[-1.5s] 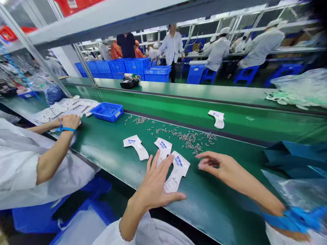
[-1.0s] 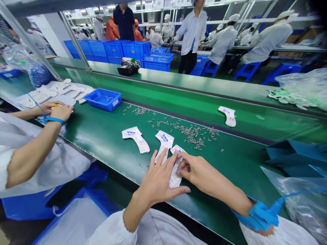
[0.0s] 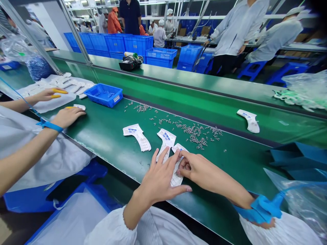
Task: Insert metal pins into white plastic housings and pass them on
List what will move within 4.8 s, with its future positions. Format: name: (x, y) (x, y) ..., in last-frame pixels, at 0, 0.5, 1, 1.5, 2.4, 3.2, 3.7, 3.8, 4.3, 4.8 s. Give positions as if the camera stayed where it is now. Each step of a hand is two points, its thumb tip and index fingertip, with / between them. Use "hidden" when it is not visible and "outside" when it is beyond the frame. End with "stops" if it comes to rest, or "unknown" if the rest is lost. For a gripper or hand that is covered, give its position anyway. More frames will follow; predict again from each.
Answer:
right hand: (179, 169)/(177, 165) (181, 168)/(178, 166) (183, 164)/(183, 166) (180, 173)/(178, 178) (179, 169)/(184, 177) (184, 163)/(186, 165) (225, 150)/(221, 152) (225, 152)/(219, 154) (219, 153)/(214, 156) (185, 176)/(185, 183)

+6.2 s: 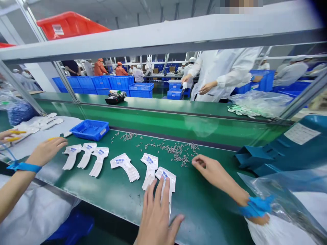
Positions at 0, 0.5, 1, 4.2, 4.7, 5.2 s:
white plastic housing with blue buttons: (167, 186) (190, 158) hidden (273, 125) stops
left hand: (179, 212)/(170, 179) (176, 167)/(175, 150) unknown
right hand: (192, 163)/(191, 164) (197, 157)/(193, 157) (199, 156)/(197, 159) (196, 150)/(195, 148) (197, 151)/(195, 148) (201, 151)/(196, 151)

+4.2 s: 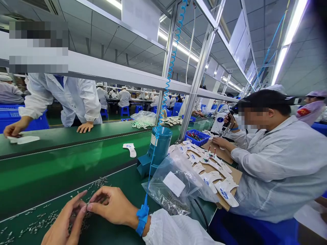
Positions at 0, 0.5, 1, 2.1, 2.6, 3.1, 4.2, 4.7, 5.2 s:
right hand: (82, 214)/(87, 204) (83, 215)/(86, 206) (84, 214)/(87, 211) (89, 212)/(95, 214) (85, 212)/(90, 213) unknown

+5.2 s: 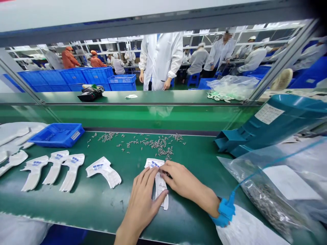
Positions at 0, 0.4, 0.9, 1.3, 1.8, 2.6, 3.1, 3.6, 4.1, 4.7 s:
white plastic housing with blue buttons: (158, 178) (158, 179) (156, 182) (149, 186) (146, 185) (145, 184) (144, 184) (143, 184) (143, 188) (152, 186)
left hand: (162, 190)/(159, 170) (160, 188)/(157, 169) (164, 195)/(156, 169) (170, 203)/(157, 169) (171, 203)/(158, 169) unknown
right hand: (162, 173)/(160, 175) (163, 171)/(161, 174) (164, 183)/(158, 186) (161, 187)/(159, 194) (163, 184)/(162, 190) (173, 162)/(171, 163) (160, 189)/(162, 194) (165, 186)/(165, 190) (163, 178)/(163, 177) (183, 147)/(180, 146)

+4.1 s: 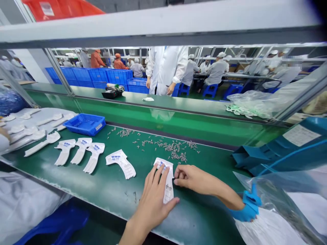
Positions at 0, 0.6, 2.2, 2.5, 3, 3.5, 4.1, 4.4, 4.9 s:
white plastic housing with blue buttons: (167, 177) (175, 178) (175, 118) (235, 135) stops
left hand: (175, 197)/(170, 168) (167, 195)/(164, 179) (176, 123)/(173, 119) (187, 135)/(189, 129) (191, 155)/(192, 156) (193, 156)/(190, 154) (188, 153)/(190, 153) (193, 155)/(191, 155) (188, 150)/(190, 158)
right hand: (177, 177)/(177, 177) (199, 153)/(195, 151) unknown

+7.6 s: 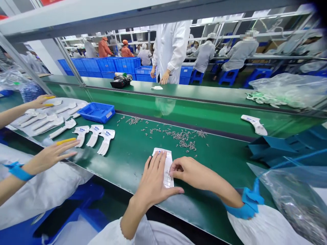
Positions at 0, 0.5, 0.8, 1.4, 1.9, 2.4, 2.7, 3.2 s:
left hand: (183, 193)/(168, 154) (183, 191)/(168, 153) (184, 194)/(168, 154) (184, 193)/(167, 153) (184, 194)/(168, 153) (186, 199)/(160, 149) (185, 200)/(161, 149) (184, 199)/(164, 151)
right hand: (172, 174)/(173, 179) (170, 171)/(170, 170) (172, 164)/(175, 164) (201, 157)/(197, 158) (176, 169)/(169, 163) (170, 171)/(160, 166) (168, 173)/(160, 165) (170, 168)/(171, 163)

